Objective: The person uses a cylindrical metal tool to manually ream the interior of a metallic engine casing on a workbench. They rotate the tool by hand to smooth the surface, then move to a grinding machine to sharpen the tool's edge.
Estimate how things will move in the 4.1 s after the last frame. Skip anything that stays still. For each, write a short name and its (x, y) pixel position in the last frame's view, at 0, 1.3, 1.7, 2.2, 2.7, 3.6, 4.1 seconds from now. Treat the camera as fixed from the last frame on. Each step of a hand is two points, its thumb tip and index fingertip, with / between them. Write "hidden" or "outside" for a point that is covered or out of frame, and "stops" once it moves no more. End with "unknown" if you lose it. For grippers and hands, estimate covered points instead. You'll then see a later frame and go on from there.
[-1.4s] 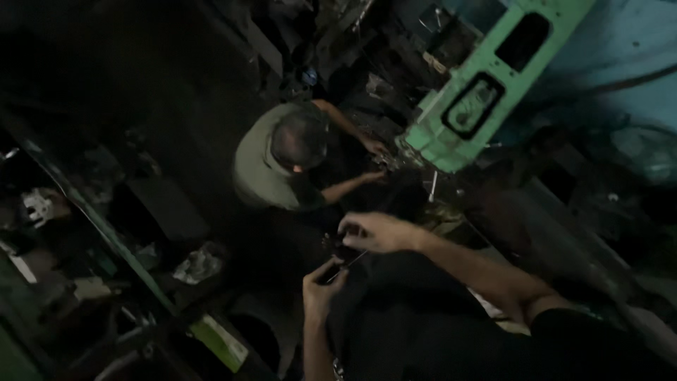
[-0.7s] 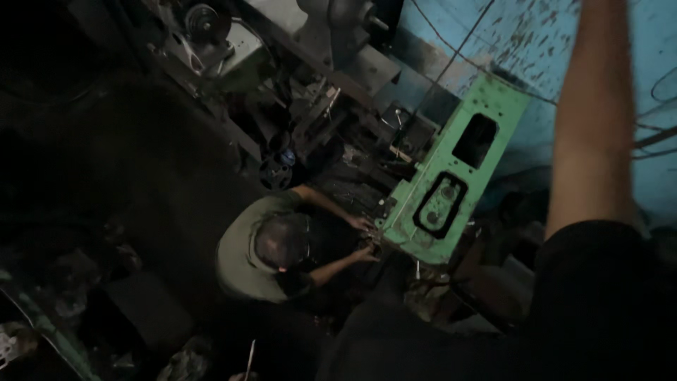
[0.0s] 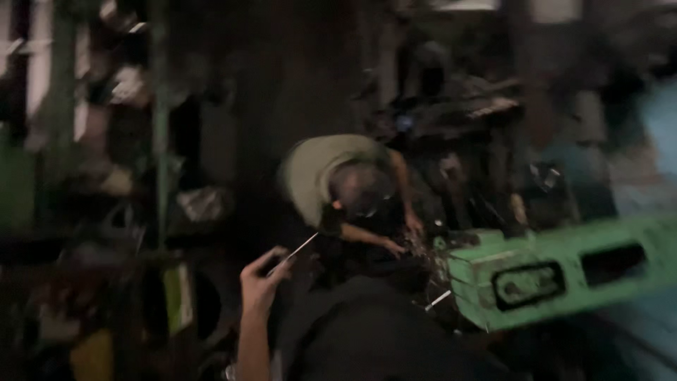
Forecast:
thin metal rod tool: (293, 253) (113, 48) (163, 33) outside outside hidden hidden
left hand: (287, 262)/(285, 250) (96, 47)/(111, 37) (152, 31)/(164, 23) outside outside outside outside
right hand: (653, 237)/(660, 231) (219, 124)/(222, 116) (198, 61)/(206, 56) outside outside outside outside

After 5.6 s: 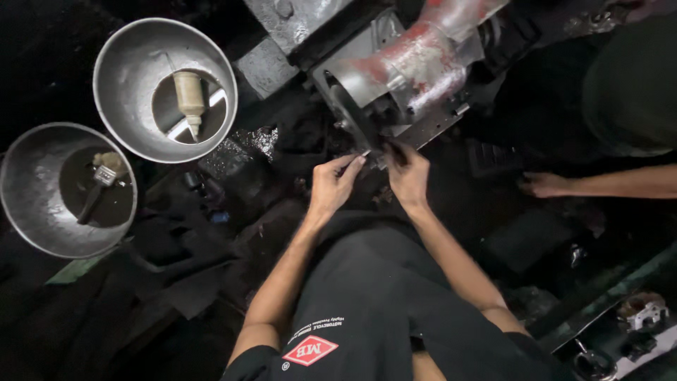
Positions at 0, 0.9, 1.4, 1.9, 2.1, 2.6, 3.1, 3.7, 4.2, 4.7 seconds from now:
left hand: (361, 160)/(360, 153) (351, 155)/(352, 150) (356, 170)/(362, 173) (353, 162)/(361, 159) (351, 159)/(361, 158) (348, 168)/(354, 164) (350, 159)/(361, 158) (342, 168)/(346, 163) (358, 157)/(368, 158) (349, 157)/(356, 155)
right hand: (387, 149)/(389, 140) (381, 157)/(385, 153) (383, 164)/(388, 159) (383, 158)/(388, 155) (380, 156)/(385, 155) (376, 165)/(380, 159) (379, 155)/(384, 151) (369, 167)/(372, 163) (386, 153)/(391, 149) (376, 155)/(380, 152)

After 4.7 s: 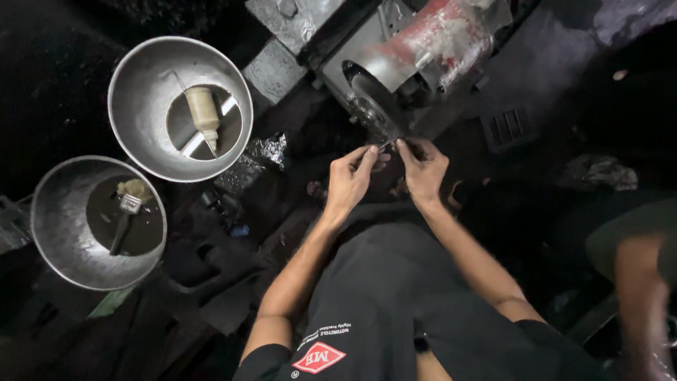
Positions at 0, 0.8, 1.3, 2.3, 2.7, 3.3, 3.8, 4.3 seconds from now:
left hand: (375, 149)/(382, 146) (377, 146)/(387, 146) (375, 143)/(382, 144) (379, 152)/(388, 150) (372, 152)/(380, 151) (382, 145)/(394, 146) (377, 148)/(383, 144) (382, 152)/(394, 153)

